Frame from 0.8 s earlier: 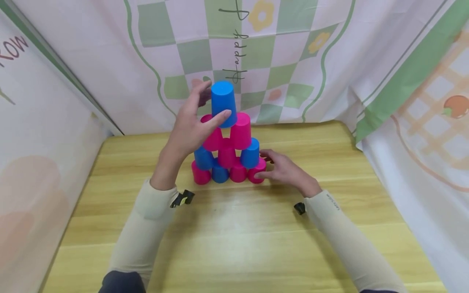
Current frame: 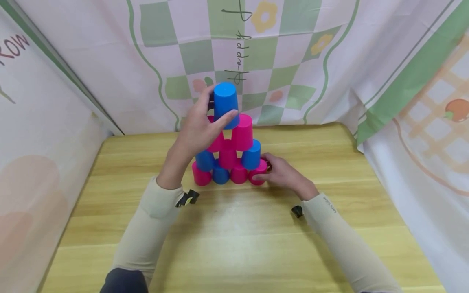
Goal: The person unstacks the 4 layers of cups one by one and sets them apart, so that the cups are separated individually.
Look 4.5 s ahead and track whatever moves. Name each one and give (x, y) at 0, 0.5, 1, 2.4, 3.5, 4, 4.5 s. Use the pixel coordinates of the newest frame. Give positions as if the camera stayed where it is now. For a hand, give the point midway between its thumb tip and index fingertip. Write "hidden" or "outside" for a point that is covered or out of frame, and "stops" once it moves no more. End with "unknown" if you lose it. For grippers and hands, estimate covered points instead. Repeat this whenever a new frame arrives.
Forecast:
blue plastic cup: (226, 105) (216, 103) (181, 103) (142, 145) (123, 161) (124, 163) (125, 166)
left hand: (238, 100) (228, 98) (192, 97) (151, 141) (132, 157) (131, 159) (132, 162)

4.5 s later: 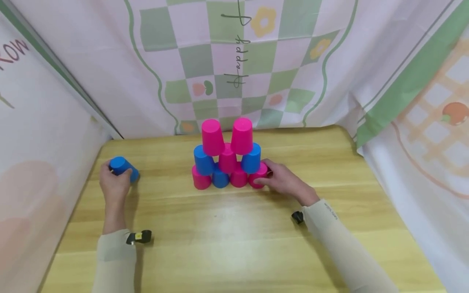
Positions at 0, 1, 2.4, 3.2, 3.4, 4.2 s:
left hand: (131, 166) (134, 167) (127, 155) (150, 143) (160, 139) (192, 132)

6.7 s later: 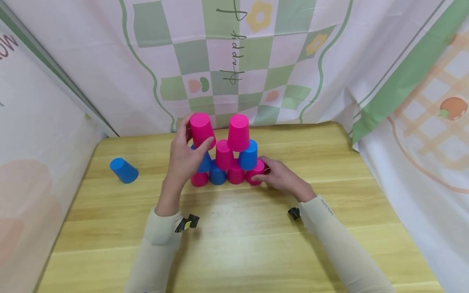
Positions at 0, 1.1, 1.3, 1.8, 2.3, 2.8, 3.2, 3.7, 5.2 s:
pink plastic cup: (202, 131) (168, 130) (165, 131) (154, 138) (150, 144) (145, 149) (144, 155) (145, 159) (147, 162)
left hand: (215, 127) (179, 124) (175, 125) (166, 132) (162, 141) (156, 146) (154, 150) (154, 155) (154, 157)

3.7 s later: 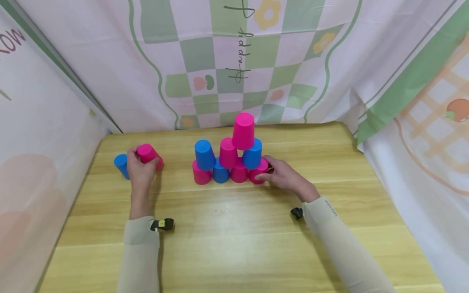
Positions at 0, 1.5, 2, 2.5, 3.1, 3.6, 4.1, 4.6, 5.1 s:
left hand: (158, 152) (158, 154) (152, 143) (164, 123) (214, 114) (249, 121) (256, 124) (256, 125) (248, 123)

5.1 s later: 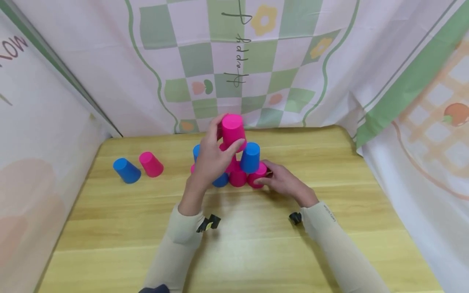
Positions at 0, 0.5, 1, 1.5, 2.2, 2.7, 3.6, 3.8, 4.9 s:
pink plastic cup: (234, 132) (192, 131) (155, 143) (136, 164) (135, 177) (132, 183) stops
left hand: (245, 127) (202, 125) (165, 136) (149, 158) (145, 171) (141, 180) (140, 183) (141, 184) (132, 178)

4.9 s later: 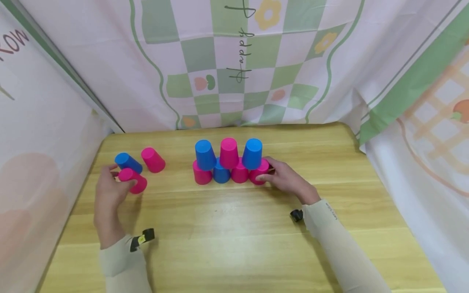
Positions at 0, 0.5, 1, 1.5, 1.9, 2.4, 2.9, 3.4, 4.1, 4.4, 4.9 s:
blue plastic cup: (205, 155) (205, 155) (205, 155) (205, 155) (205, 155) (206, 154) (205, 154) (204, 154) (186, 153) (179, 154) (163, 156)
left hand: (135, 174) (134, 157) (172, 147) (197, 146) (212, 147) (217, 148) (217, 149) (215, 149) (196, 147) (188, 147) (172, 151)

